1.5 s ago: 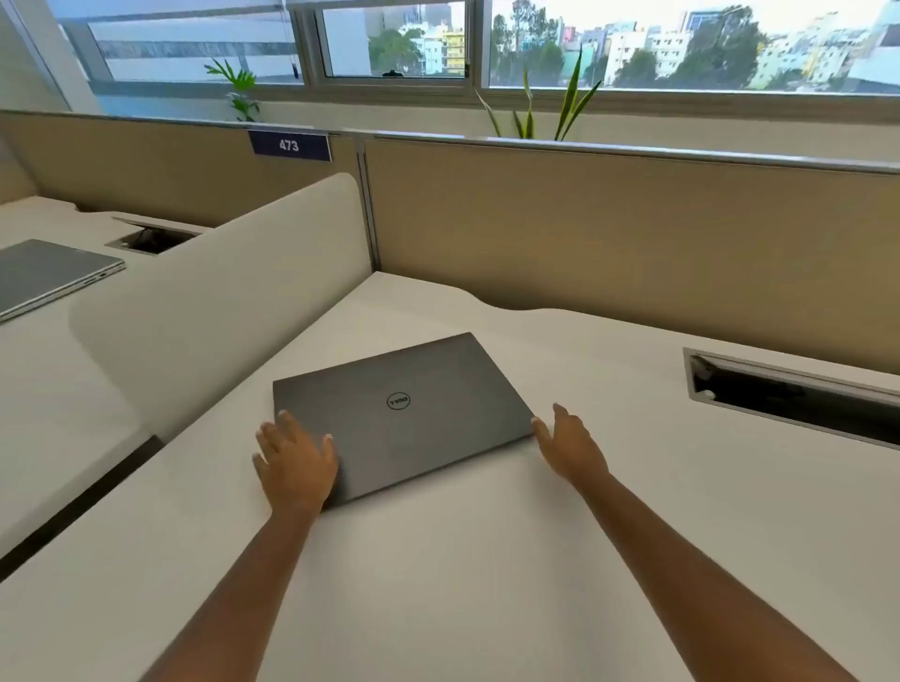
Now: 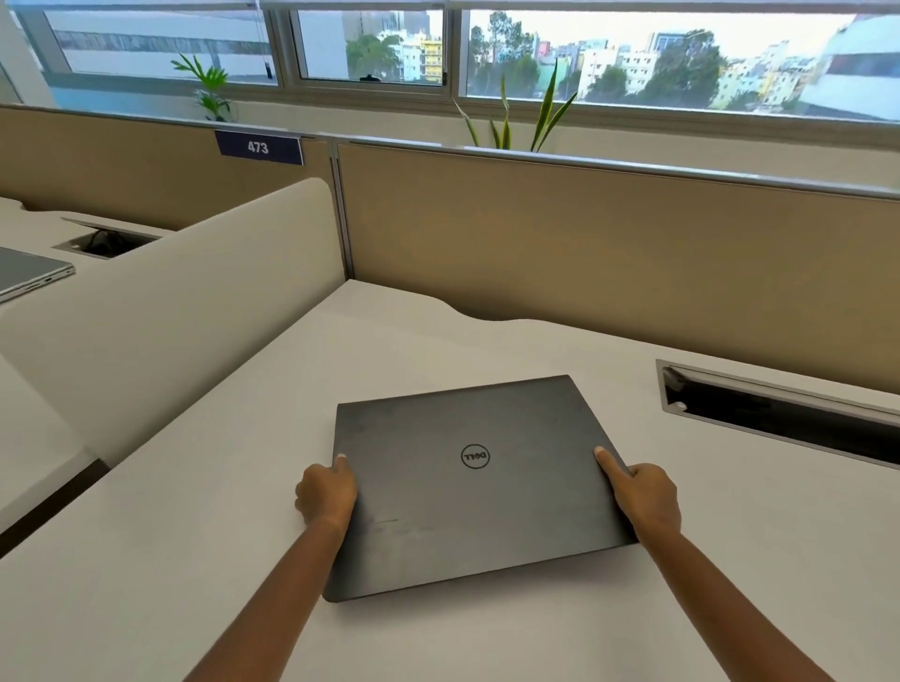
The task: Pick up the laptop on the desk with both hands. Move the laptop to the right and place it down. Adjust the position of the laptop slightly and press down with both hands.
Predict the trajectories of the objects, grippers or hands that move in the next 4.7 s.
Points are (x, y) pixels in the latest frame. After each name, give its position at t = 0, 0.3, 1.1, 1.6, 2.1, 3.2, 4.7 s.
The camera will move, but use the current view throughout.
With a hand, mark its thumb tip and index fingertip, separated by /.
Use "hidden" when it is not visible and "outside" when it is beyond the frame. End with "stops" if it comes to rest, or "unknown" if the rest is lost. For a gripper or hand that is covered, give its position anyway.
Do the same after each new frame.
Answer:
dark gray Dell laptop: (477, 472) (584, 488) (825, 562) (827, 563) (843, 571) (873, 574) (845, 558)
left hand: (338, 457)/(339, 486) (440, 445)/(434, 472) (640, 479)/(622, 500) (647, 484)/(627, 504) (661, 534)/(653, 528) (812, 650)/(651, 547) (716, 615)/(648, 531)
right hand: (599, 448)/(630, 494) (729, 481)/(768, 542) outside outside outside outside outside

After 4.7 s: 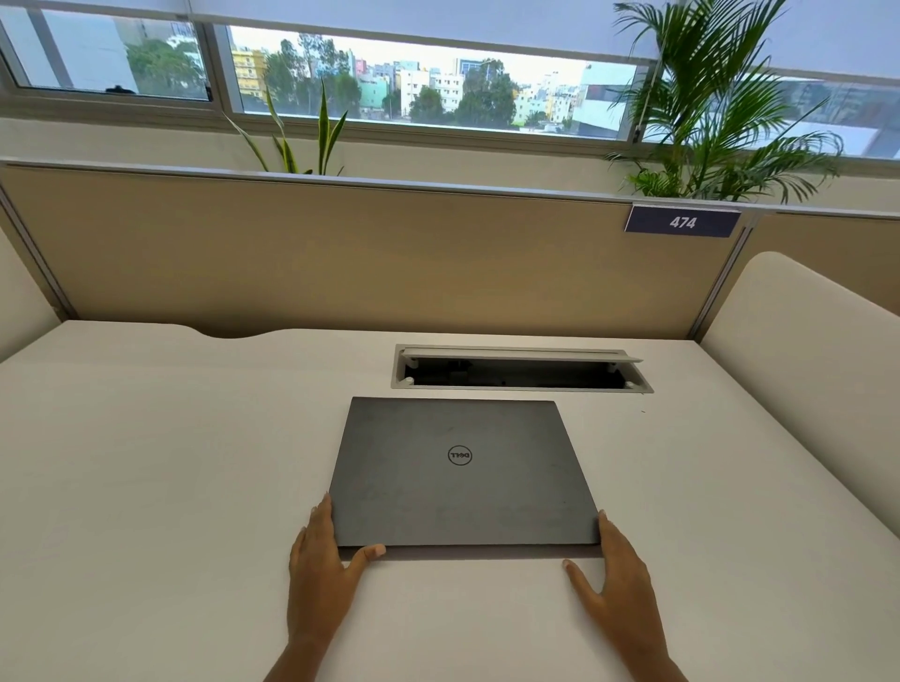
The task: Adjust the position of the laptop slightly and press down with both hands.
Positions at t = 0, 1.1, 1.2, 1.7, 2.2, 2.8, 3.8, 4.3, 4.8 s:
left hand: (379, 545)/(328, 496) (373, 549)/(331, 503) (378, 544)/(332, 506) (383, 538)/(331, 511) (369, 548)/(331, 506) (368, 547)/(331, 503) (381, 526)/(341, 508) (432, 512)/(413, 511) (444, 517)/(418, 515)
right hand: (569, 566)/(597, 524) (586, 548)/(592, 529) (589, 553)/(591, 529) (591, 553)/(587, 532) (592, 552)/(589, 528) (590, 552)/(589, 535) (578, 535)/(580, 525) (502, 509)/(505, 523) (483, 518)/(489, 544)

